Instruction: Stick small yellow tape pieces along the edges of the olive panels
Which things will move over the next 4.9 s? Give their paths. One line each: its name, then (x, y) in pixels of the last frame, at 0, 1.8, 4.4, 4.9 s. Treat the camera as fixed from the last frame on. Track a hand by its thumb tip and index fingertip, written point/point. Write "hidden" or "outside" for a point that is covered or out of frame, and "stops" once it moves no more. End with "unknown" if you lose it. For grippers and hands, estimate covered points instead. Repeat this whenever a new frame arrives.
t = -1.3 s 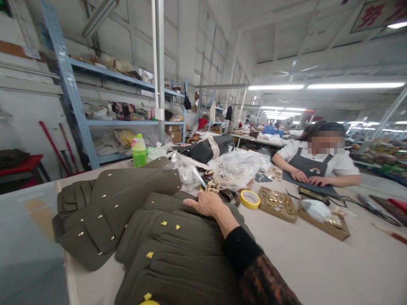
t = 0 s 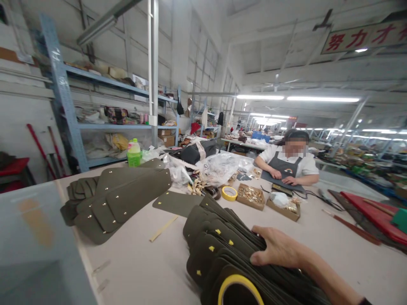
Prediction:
stack of olive panels: (245, 258) (266, 241) (266, 260) (262, 263)
right hand: (256, 263)/(253, 245) (266, 216)/(268, 205) outside (357, 264)/(353, 261)

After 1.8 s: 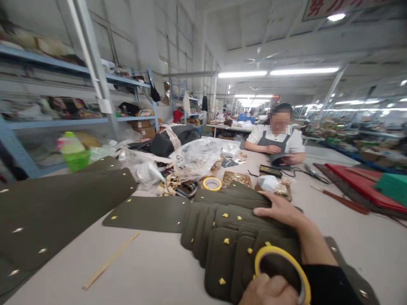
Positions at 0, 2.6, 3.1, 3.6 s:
stack of olive panels: (254, 241) (256, 272) (250, 273) (242, 264)
right hand: (252, 210)/(254, 194) outside (368, 260)/(352, 248) (341, 249)/(331, 237)

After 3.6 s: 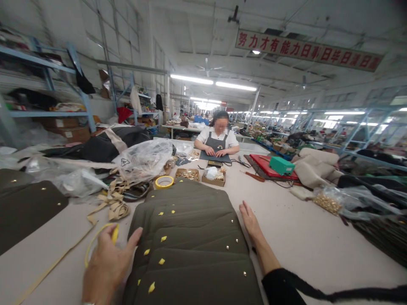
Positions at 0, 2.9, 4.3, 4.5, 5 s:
yellow tape roll: hidden (145, 230) outside outside outside
olive panel with studs: (191, 281) outside stops
stack of olive panels: (188, 237) (203, 253) stops
right hand: (241, 204)/(242, 200) (316, 279)/(306, 260) outside outside outside

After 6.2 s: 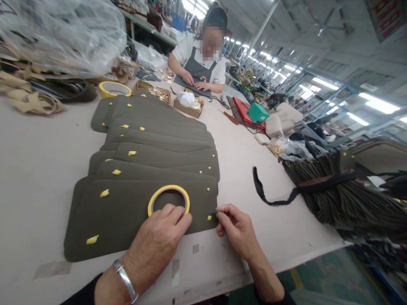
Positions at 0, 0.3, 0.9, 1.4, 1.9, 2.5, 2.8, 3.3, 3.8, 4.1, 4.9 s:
yellow tape roll: (169, 204) (168, 204) (174, 205) (175, 233) (177, 225) (176, 213) (175, 213) (176, 212) (173, 226) (174, 229) (176, 216)
left hand: (179, 227)/(186, 227) (180, 227)/(187, 226) (184, 228)/(195, 222) (189, 254)/(198, 224) (196, 247)/(196, 254) (186, 235)/(192, 237) (186, 236)/(193, 235) (187, 233)/(193, 233) (188, 245)/(196, 221) (188, 251)/(194, 226) (188, 239)/(193, 240)
right hand: (219, 214)/(215, 216) (214, 224)/(208, 224) (210, 224)/(208, 230) (202, 252)/(192, 248) (204, 238)/(201, 243) (211, 210)/(207, 214) (211, 205)/(211, 195) (210, 205)/(206, 209) (214, 235)/(206, 230) (201, 246)/(193, 248) (213, 212)/(210, 217)

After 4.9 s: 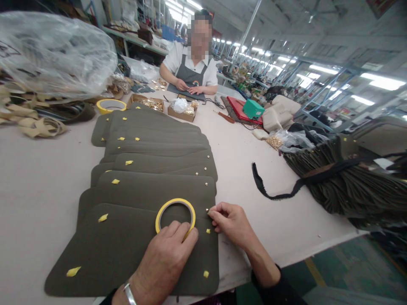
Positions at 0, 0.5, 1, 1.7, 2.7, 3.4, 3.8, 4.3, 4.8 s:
yellow tape roll: (176, 219) (176, 219) (176, 219) (169, 231) (180, 212) (180, 212) (180, 212) (168, 213) (171, 219)
left hand: (188, 239)/(194, 240) (188, 239)/(194, 240) (185, 241)/(193, 242) (186, 249)/(187, 220) (194, 228)/(200, 230) (190, 230)/(198, 229) (191, 229)/(197, 229) (183, 228)/(191, 216) (184, 241)/(191, 221)
right hand: (211, 212)/(210, 216) (209, 209)/(208, 203) (209, 211)/(205, 214) (203, 242)/(194, 234) (216, 200)/(215, 205) (216, 197)/(214, 191) (211, 199)/(207, 203) (211, 218)/(206, 217) (197, 235)/(190, 241)

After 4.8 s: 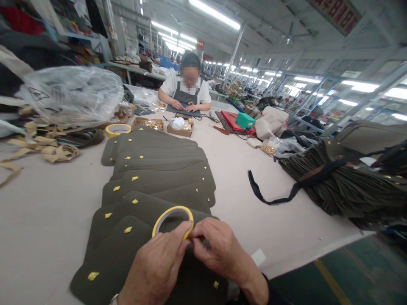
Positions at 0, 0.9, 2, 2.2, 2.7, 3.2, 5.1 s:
yellow tape roll: (173, 225) (172, 202) (168, 210) (168, 210) (168, 208) (172, 216) hidden
left hand: (185, 243)/(190, 226) (184, 212)/(187, 215) (179, 223)/(185, 226) (178, 224)/(184, 227) (180, 220)/(189, 214) (186, 230)/(191, 211) unknown
right hand: (197, 239)/(191, 244) (208, 204)/(208, 208) (208, 217)/(205, 215) (207, 226)/(205, 230) (211, 230)/(211, 238) (194, 226)/(189, 230) unknown

